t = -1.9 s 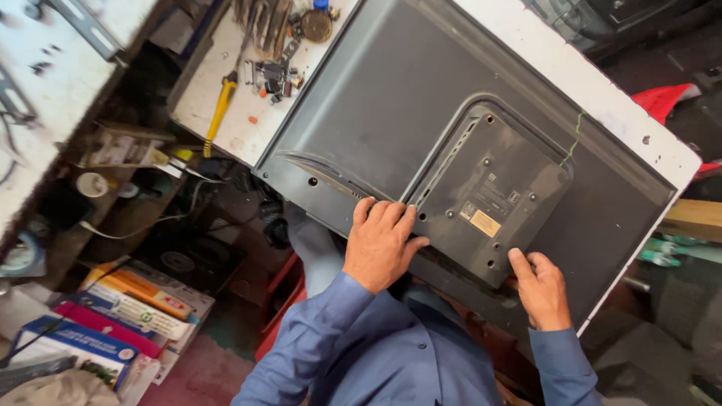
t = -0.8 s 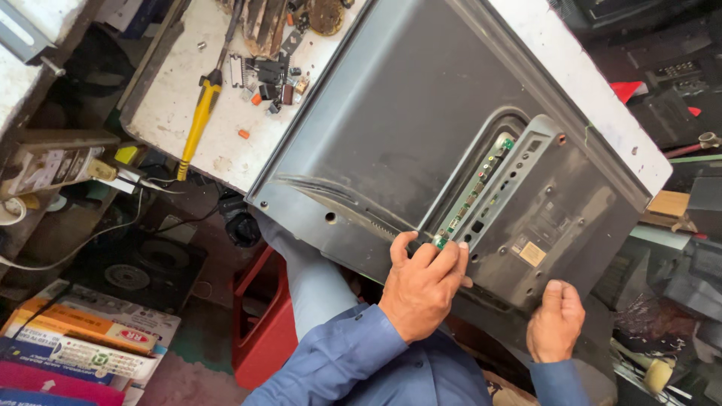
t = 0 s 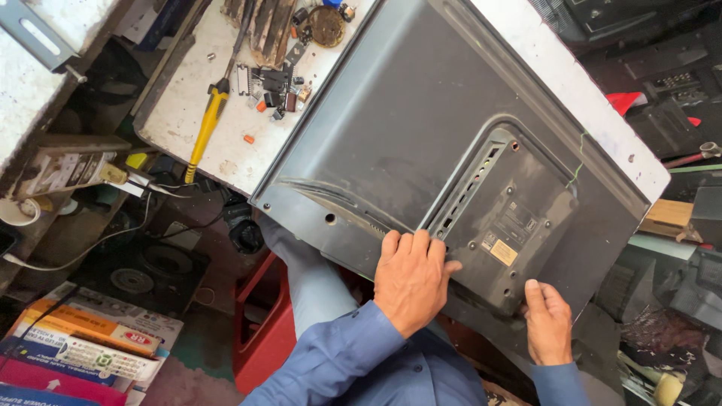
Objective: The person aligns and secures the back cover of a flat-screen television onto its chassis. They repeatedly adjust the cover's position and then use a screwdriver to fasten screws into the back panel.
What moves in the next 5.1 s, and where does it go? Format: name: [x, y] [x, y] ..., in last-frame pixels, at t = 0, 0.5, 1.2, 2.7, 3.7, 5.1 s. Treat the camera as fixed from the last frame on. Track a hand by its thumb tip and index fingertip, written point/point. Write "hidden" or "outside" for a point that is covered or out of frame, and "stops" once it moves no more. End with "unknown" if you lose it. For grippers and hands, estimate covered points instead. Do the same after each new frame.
left hand: [457, 268]/[439, 243] [454, 253]/[453, 227] [452, 255]/[457, 242] [453, 248]/[457, 238] [460, 229]/[469, 199] [439, 239]/[465, 194]
right hand: [532, 283]/[520, 286] [535, 285]/[520, 283] [534, 282]/[524, 275] [539, 290]/[528, 287] [545, 293]/[536, 285] [524, 271]/[511, 271]

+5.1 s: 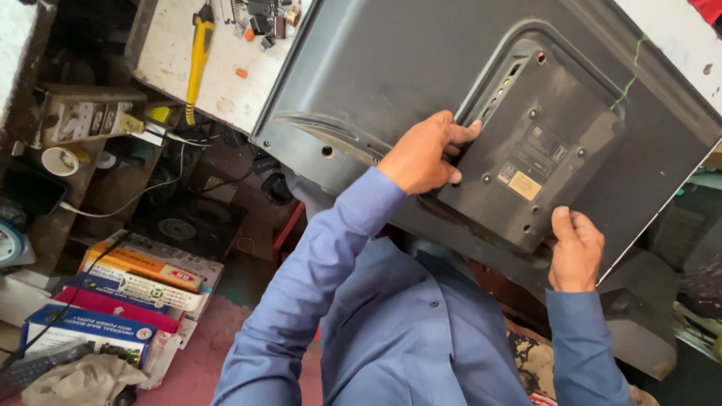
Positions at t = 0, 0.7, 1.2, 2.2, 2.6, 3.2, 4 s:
small grey plastic TV back cover: [530, 147] [526, 151] [530, 148] [470, 89] [434, 52] [432, 64] [429, 67]
black TV power cable: hidden hidden hidden [667, 220] [582, 190] [563, 176] [561, 181]
left hand: [457, 177]/[484, 125] [458, 174]/[461, 131] [477, 169]/[460, 134] [424, 100]/[420, 88] [376, 88]/[389, 82] [375, 90]/[391, 82] [373, 94]/[385, 78]
right hand: [562, 211]/[548, 212] [548, 207]/[550, 212] [554, 206]/[558, 201] [591, 258]/[608, 227] [568, 195]/[559, 197] [541, 180]/[548, 177] [544, 186]/[551, 177]

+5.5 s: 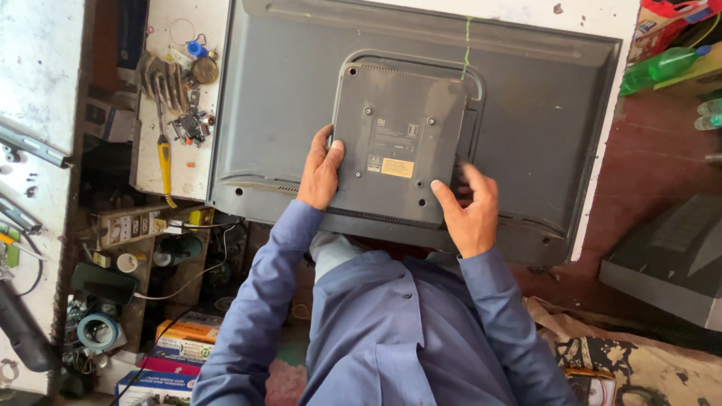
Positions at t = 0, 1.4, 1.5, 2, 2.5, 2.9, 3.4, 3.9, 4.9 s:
small grey plastic TV back cover: [397, 140] [402, 134] [403, 132] [405, 136] [404, 137] [405, 133] [409, 132] [407, 132] [400, 129]
left hand: [338, 144]/[333, 126] [353, 142]/[337, 120] [354, 143]/[337, 121] [360, 144]/[342, 117] [366, 152]/[345, 127] [367, 155]/[342, 145] [366, 204]/[345, 143] [369, 203]/[342, 156] [349, 200]/[335, 185]
right hand: [436, 187]/[462, 165] [444, 174]/[456, 156] [445, 173]/[456, 155] [447, 176]/[457, 163] [447, 193]/[460, 181] [453, 253]/[462, 208] [442, 230]/[467, 189] [437, 210]/[454, 181] [437, 196]/[456, 168]

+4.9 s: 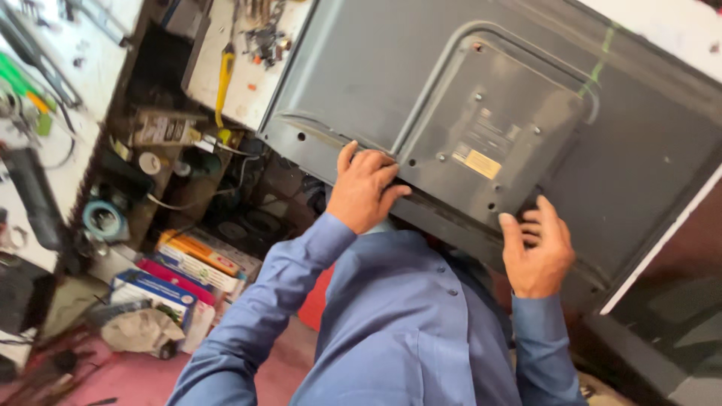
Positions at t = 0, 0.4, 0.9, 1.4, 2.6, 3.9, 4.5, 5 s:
small grey plastic TV back cover: [492, 133] [463, 130] [452, 125] [449, 127] [452, 132] [495, 145] stops
left hand: [407, 191]/[397, 169] [406, 183]/[396, 167] [403, 181]/[393, 163] [404, 179]/[392, 152] [409, 177]/[397, 155] [453, 131]/[449, 84] [449, 127]/[449, 84] [448, 126]/[446, 88]
right hand: [504, 217]/[535, 194] [470, 139]/[463, 129] [437, 134]/[429, 122] [425, 153]/[424, 131] [421, 155]/[412, 144] [530, 205]/[542, 190] [537, 202]/[545, 190] [536, 206]/[544, 193]

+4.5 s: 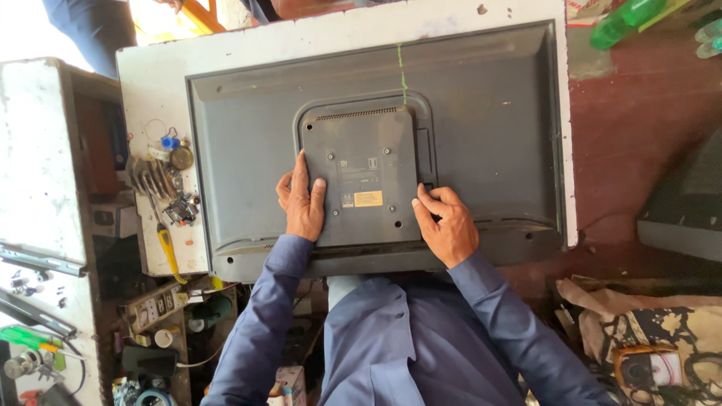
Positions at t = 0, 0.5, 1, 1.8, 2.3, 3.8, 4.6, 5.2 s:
left hand: [322, 184]/[301, 156] [321, 184]/[302, 159] [334, 253]/[299, 199] [333, 252]/[301, 203] [332, 250]/[300, 203] [313, 205]/[302, 185] [320, 204]/[311, 183] [320, 198]/[313, 178]
right hand: [414, 202]/[417, 188] [415, 205]/[417, 191] [402, 245]/[417, 219] [404, 240]/[414, 218] [402, 240]/[413, 220] [431, 228]/[441, 232] [411, 257]/[426, 221] [414, 249]/[433, 215]

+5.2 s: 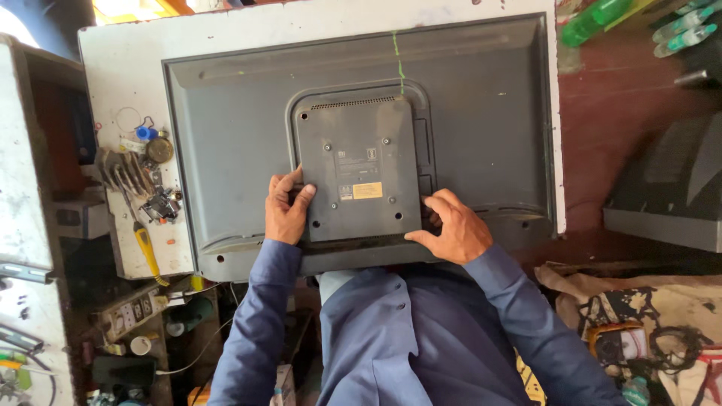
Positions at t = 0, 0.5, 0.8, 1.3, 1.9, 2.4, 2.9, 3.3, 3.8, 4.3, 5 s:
small grey plastic TV back cover: [358, 168] [359, 173] [355, 174] [350, 169] [348, 172] [343, 169] [342, 168] [342, 170] [351, 176] stops
left hand: [312, 188]/[304, 167] [320, 215]/[303, 184] [315, 251]/[300, 218] [307, 244]/[278, 231] [305, 249]/[291, 242] [310, 262]/[282, 243] [315, 254]/[288, 237] [314, 252]/[282, 230] [324, 250]/[295, 229] stops
right hand: [410, 236]/[427, 202] [417, 239]/[426, 204] [417, 240]/[422, 207] [407, 234]/[420, 210] [429, 227]/[431, 205] [425, 235]/[429, 209] [416, 236]/[422, 212] [402, 241]/[413, 217] stops

